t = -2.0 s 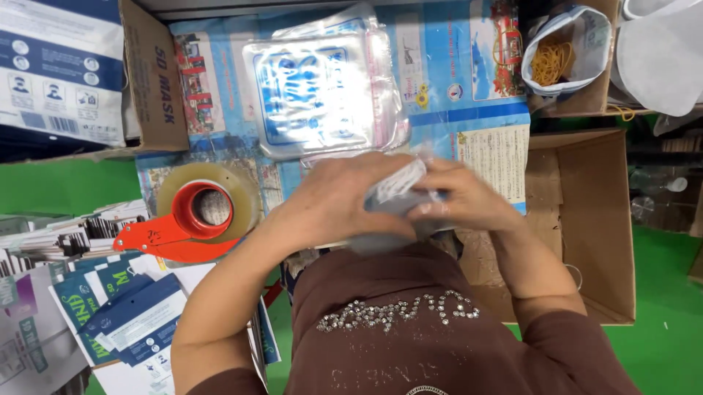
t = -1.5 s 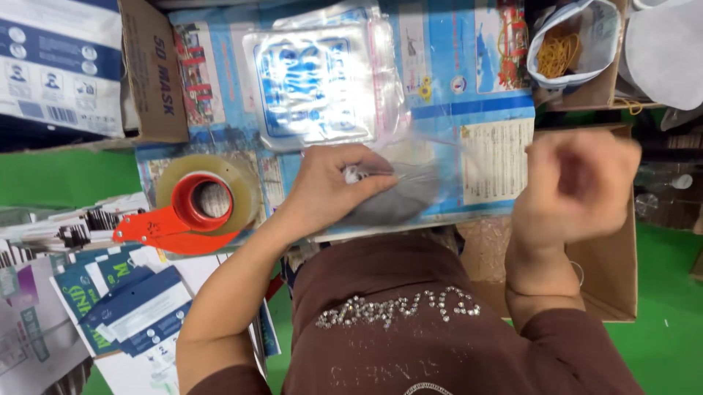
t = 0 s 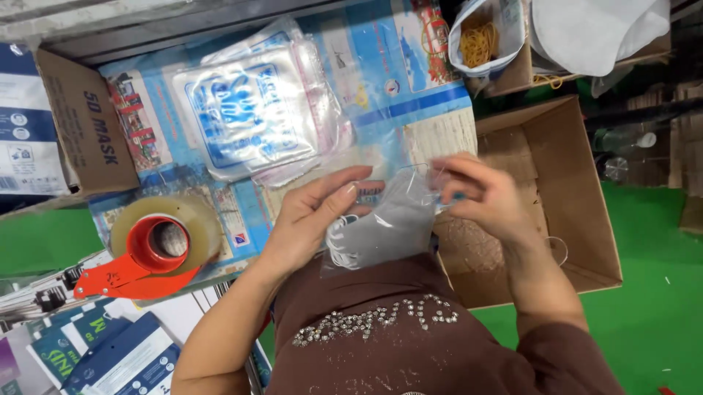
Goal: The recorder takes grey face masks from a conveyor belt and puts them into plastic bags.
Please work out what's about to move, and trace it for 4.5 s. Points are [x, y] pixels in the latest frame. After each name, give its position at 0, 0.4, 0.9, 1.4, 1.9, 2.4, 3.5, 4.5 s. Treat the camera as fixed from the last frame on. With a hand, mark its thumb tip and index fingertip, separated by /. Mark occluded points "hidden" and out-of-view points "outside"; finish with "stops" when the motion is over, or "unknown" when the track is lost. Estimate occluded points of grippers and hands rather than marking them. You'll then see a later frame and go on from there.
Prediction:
clear bag of grey masks: [382, 223] [379, 241] [390, 209] [164, 45] outside outside outside hidden
stack of grey face masks: hidden hidden hidden hidden outside outside outside [331, 162]
left hand: [350, 189]/[369, 170] [326, 212]/[344, 204] [338, 205]/[333, 199] [177, 57]/[164, 34] [399, 182]/[401, 177] [407, 177]/[411, 172] [405, 176]/[408, 171] [347, 185]/[342, 161]
right hand: [451, 203]/[443, 169] [427, 192]/[421, 188] [435, 168]/[439, 159] [407, 54]/[405, 38] outside outside outside [381, 194]/[378, 136]

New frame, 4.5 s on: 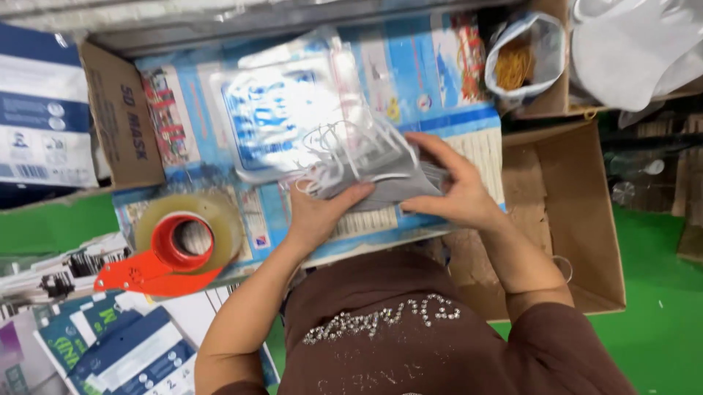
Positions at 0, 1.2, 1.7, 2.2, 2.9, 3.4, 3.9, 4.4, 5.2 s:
stack of grey face masks: [376, 173] [378, 202] [369, 223] [369, 87] [384, 160] [370, 200] [359, 199] [365, 230] [398, 190]
clear plastic bag: hidden hidden hidden [292, 99] [323, 165] [376, 191] [372, 184] [375, 212] [392, 186]
left hand: [364, 191]/[358, 167] [364, 224]/[371, 194] [374, 227]/[386, 206] [316, 97]/[308, 88] [333, 180]/[315, 147] [380, 227]/[368, 170] [364, 191]/[353, 181] [370, 205]/[356, 142] [367, 166]/[379, 143]
right hand: [400, 202]/[400, 145] [380, 208]/[376, 170] [381, 213]/[369, 175] [363, 108]/[373, 79] [377, 175]/[376, 153] [379, 213]/[362, 197] [441, 148]/[450, 145] [372, 166]/[368, 143] [530, 216]/[529, 219]

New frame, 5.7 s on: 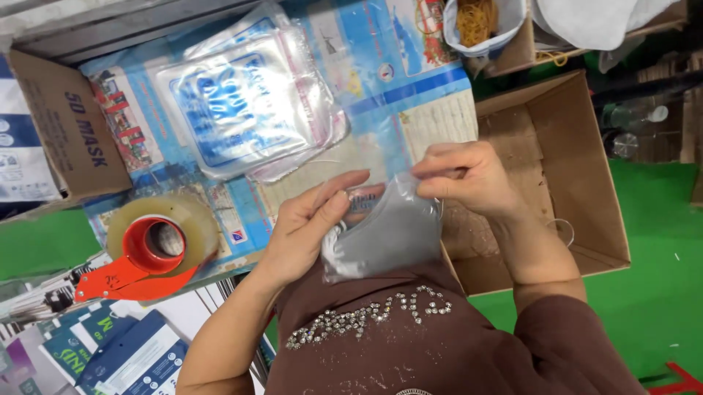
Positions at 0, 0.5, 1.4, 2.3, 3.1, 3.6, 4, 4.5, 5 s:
stack of grey face masks: [387, 233] [384, 247] outside outside outside outside outside hidden hidden
clear plastic bag: [383, 224] [383, 244] outside outside outside outside outside hidden hidden
stack of grey face masks: hidden hidden hidden outside outside outside outside [325, 149] [401, 178]
left hand: [342, 195]/[366, 174] [308, 224]/[324, 229] [126, 12]/outside [386, 177]/[389, 170] [388, 172]/[391, 167] [388, 174]/[391, 168] [386, 178]/[388, 171] [321, 163]/[310, 140] [300, 230]/[310, 167]
right hand: [424, 191]/[416, 173] [427, 194]/[421, 201] [390, 132]/[385, 120] outside outside outside outside [367, 172]/[355, 111] [366, 213]/[358, 167]

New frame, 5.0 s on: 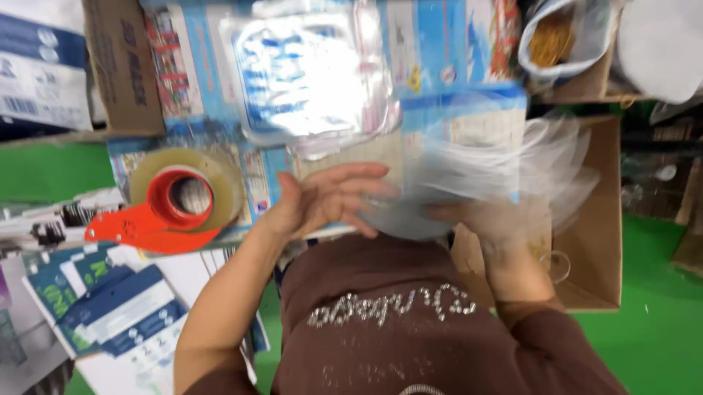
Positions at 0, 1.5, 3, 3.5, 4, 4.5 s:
stack of grey face masks: [461, 187] [411, 60] [405, 206] [395, 226] [395, 187] [438, 209]
clear plastic bag: hidden [314, 69] [402, 196] [393, 201] [395, 174] [427, 200]
left hand: [357, 219]/[372, 155] [350, 65]/[343, 53] [414, 201]/[410, 172] [402, 183]/[401, 147] [381, 168]/[379, 123] [407, 168]/[421, 144]
right hand: [416, 214]/[419, 165] [398, 88]/[406, 62] [403, 197]/[408, 184] [415, 156]/[419, 138] [557, 126]/[552, 117] [533, 219]/[537, 217]

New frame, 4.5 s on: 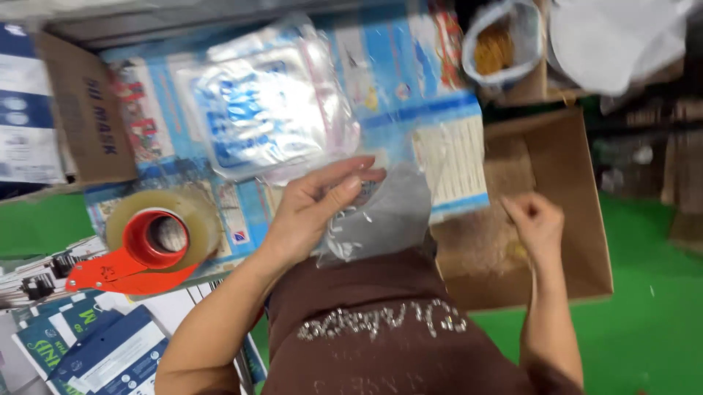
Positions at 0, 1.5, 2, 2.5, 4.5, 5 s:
stack of grey face masks: [380, 217] [174, 17] hidden hidden hidden hidden
clear plastic bag: [378, 211] [134, 39] hidden hidden hidden hidden
left hand: [354, 184]/[368, 161] [197, 40]/[177, 28] [384, 180]/[389, 170] [394, 179]/[396, 173] unknown
right hand: [505, 216]/[509, 214] [440, 83]/[437, 61] outside outside outside outside

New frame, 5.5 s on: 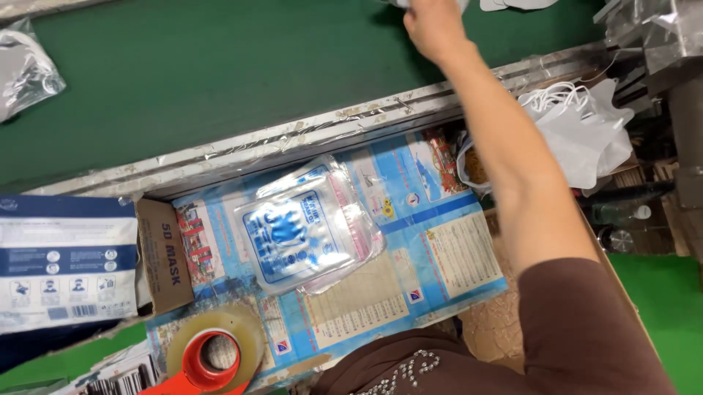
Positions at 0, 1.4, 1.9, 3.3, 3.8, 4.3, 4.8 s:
stack of grey face masks: [428, 4] [388, 319] [387, 339] [373, 223] [389, 267] [375, 296] [370, 295]
clear plastic bag: hidden hidden hidden [292, 240] [314, 291] [364, 296] [364, 284]
left hand: outside/[251, 367] [355, 329]/[365, 304] [369, 329]/[369, 297] [308, 228]/[305, 224] [324, 283]/[299, 247] [369, 324]/[356, 271] [357, 294]/[350, 280]
right hand: [413, 10]/[409, 3] [380, 316]/[377, 283] [379, 316]/[364, 293] [367, 241]/[369, 218] [365, 296]/[364, 266] [363, 323]/[351, 293] [387, 267]/[382, 262]

